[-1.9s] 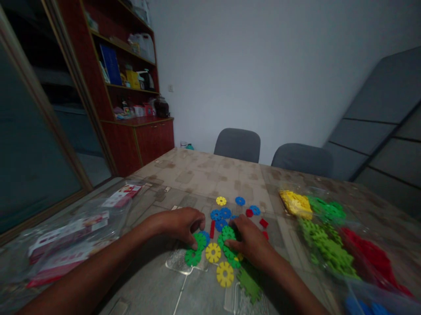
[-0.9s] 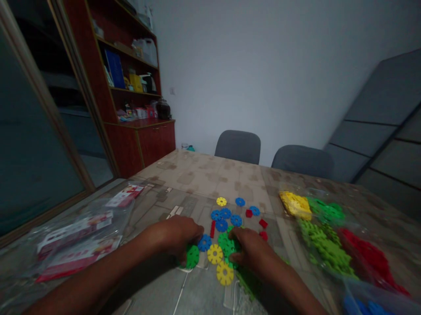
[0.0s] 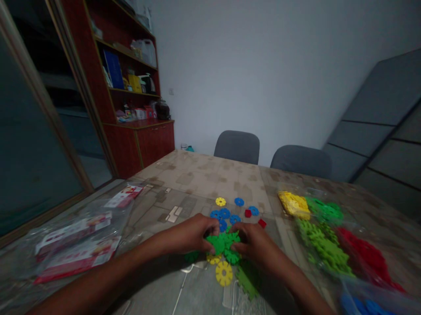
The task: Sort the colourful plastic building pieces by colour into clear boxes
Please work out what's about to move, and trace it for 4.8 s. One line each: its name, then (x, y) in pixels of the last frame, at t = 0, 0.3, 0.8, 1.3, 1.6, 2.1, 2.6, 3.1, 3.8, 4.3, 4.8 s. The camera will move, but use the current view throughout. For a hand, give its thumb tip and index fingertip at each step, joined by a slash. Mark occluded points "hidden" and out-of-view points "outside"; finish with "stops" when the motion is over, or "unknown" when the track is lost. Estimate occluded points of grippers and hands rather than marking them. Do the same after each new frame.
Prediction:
bunch of green snowflake discs: (223, 242) (222, 237) (295, 200) (330, 201) (325, 209) stops
green snowflake disc: (191, 255) (191, 255) (191, 255) (198, 252) (202, 259) stops
left hand: (210, 257)/(212, 242) (215, 248)/(214, 232) (200, 220)/(198, 217) (192, 253)/(199, 243) (201, 232)/(202, 233) (215, 209)/(225, 204) (222, 213)/(227, 211) (214, 223)/(218, 212) (222, 217)/(227, 210) (221, 219)/(224, 208) (216, 232)/(224, 223)
right hand: (234, 248)/(228, 238) (221, 241)/(220, 243) (294, 204)/(296, 204) (327, 192)/(329, 195) (328, 195)/(322, 195) (259, 229)/(248, 224) (255, 213)/(248, 212) (239, 202)/(242, 198) (245, 194)/(246, 192) (252, 209)/(254, 207) (251, 210)/(253, 208)

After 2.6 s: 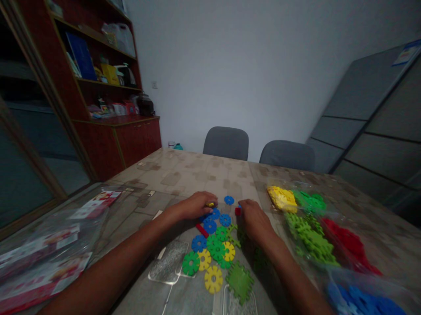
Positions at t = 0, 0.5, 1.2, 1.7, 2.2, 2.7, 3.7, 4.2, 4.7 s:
bunch of blue snowflake discs: (214, 220) (214, 220) (215, 215) (214, 213) (211, 223) (212, 222) (206, 244) (211, 238) (214, 243)
left hand: (211, 214)/(217, 211) (203, 225)/(207, 213) (212, 218)/(217, 210) (210, 220)/(213, 208) (205, 234)/(213, 224) (206, 232)/(214, 219) (189, 254)/(201, 234) (202, 246)/(206, 232) (206, 260)/(220, 226)
right hand: (245, 211)/(238, 210) (229, 200)/(232, 196) (234, 191)/(236, 189) (242, 207)/(244, 204) (241, 207)/(243, 205) (225, 221)/(224, 216) (225, 226)/(222, 222) (215, 254)/(213, 233) (208, 249)/(212, 239)

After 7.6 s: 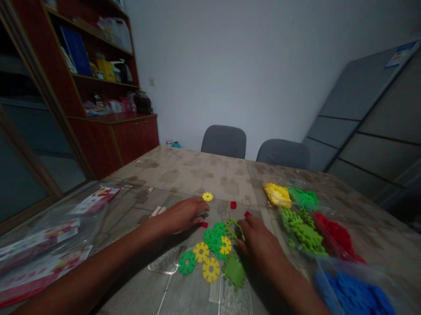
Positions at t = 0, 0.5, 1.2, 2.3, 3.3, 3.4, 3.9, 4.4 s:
lime green square frame piece: (234, 230) (240, 239) (236, 252) (318, 216) (306, 218) hidden hidden hidden
lime green solid square tile: (234, 272) (234, 272) (232, 271) (317, 219) (302, 227) stops
right hand: (243, 243)/(238, 231) (246, 259)/(235, 229) (240, 294)/(233, 259) (323, 212)/(315, 209) (306, 210)/(304, 211) (307, 211)/(303, 211) (299, 213)/(304, 216) (305, 220)/(307, 223)

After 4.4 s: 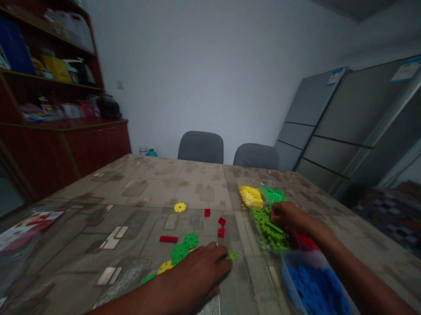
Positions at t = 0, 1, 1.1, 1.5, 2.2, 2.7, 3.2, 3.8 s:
lime green triangle piece: (233, 255) (233, 255) (233, 255) (233, 255) (233, 255) (233, 255) (217, 277) (271, 227)
left hand: (217, 293)/(230, 276) (216, 292)/(230, 278) (216, 292)/(229, 278) (217, 291)/(230, 278) (217, 293)/(229, 279) (210, 258)/(221, 251) (200, 239)/(211, 229) (203, 242)/(213, 233)
right hand: (273, 219)/(275, 221) (282, 221)/(278, 222) (281, 214)/(275, 213) (274, 214)/(271, 213) (263, 209)/(267, 210) (263, 214)/(264, 222) (232, 269)/(221, 265) (286, 241)/(272, 230)

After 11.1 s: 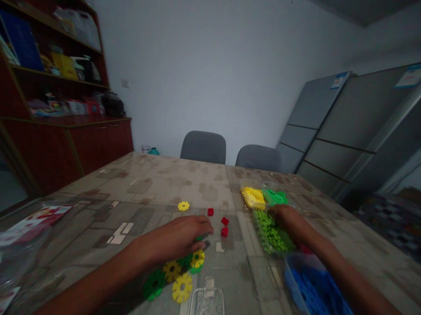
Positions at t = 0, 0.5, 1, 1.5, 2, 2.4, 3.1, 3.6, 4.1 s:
green snowflake disc: hidden hidden hidden (191, 240) (191, 240) (201, 241) (199, 256) (203, 242) (203, 245)
green snowflake disc: hidden hidden (184, 253) (184, 253) (183, 253) (181, 254) (172, 247) (166, 256) (136, 313)
green snowflake disc: (155, 285) (155, 285) (155, 285) (155, 285) (155, 285) (155, 285) (155, 285) (155, 285) (151, 299)
left hand: (202, 247)/(211, 244) (200, 245)/(206, 242) (198, 235)/(209, 230) (178, 219)/(189, 214) (177, 253)/(182, 249) (180, 271)/(186, 251) (169, 266)/(176, 244) (157, 257)/(168, 254) (128, 309)/(152, 286)
right hand: (274, 215)/(269, 220) (277, 210)/(274, 216) (277, 221)/(280, 227) (271, 228)/(275, 237) (196, 249)/(192, 239) (204, 246)/(204, 239) (207, 273)/(195, 259) (207, 249)/(208, 240) (206, 251)/(207, 248)

